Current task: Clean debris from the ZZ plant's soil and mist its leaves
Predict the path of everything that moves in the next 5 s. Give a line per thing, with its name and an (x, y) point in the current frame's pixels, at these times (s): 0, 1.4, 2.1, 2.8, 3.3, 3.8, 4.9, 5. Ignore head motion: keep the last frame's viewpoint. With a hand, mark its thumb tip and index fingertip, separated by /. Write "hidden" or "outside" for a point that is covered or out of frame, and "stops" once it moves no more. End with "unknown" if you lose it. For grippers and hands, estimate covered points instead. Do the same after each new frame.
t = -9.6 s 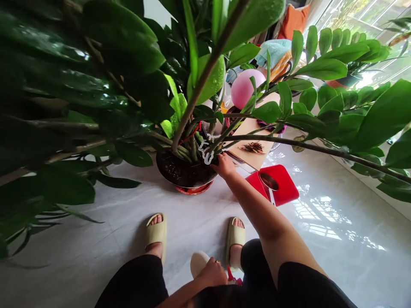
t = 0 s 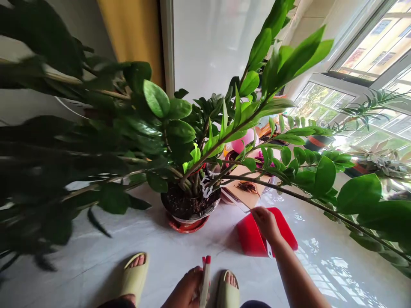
right hand: (251, 209)/(252, 216) outside unknown

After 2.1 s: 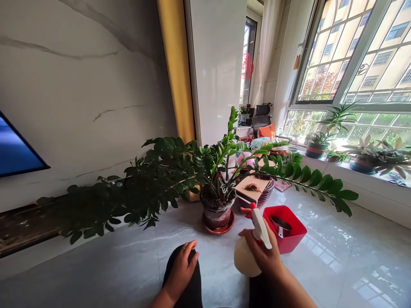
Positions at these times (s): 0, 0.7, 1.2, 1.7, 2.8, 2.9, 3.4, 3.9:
white spray bottle with red nozzle: (252, 244) (256, 243) (251, 244) (254, 244) (248, 244) (247, 245) (241, 246) (246, 246)
left hand: (198, 252)/(199, 243) (196, 261)/(199, 257) stops
right hand: (246, 230)/(247, 206) (241, 216)/(239, 204) (236, 220)/(234, 207) (239, 219)/(237, 209) (233, 224)/(231, 212) (232, 226)/(229, 213) (228, 233)/(224, 223) (235, 233)/(232, 221)

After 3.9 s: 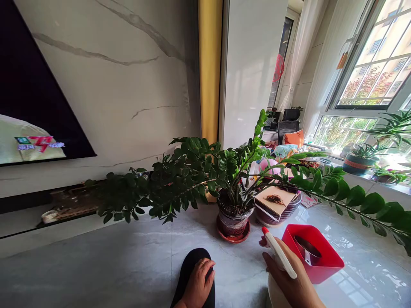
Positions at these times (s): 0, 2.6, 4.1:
white spray bottle with red nozzle: (280, 272) (305, 274) (291, 277)
left hand: (212, 271)/(216, 266) (213, 264)/(212, 270) (212, 265)/(210, 275)
right hand: (265, 252)/(260, 237) (290, 242)/(288, 226) (275, 248)/(270, 234)

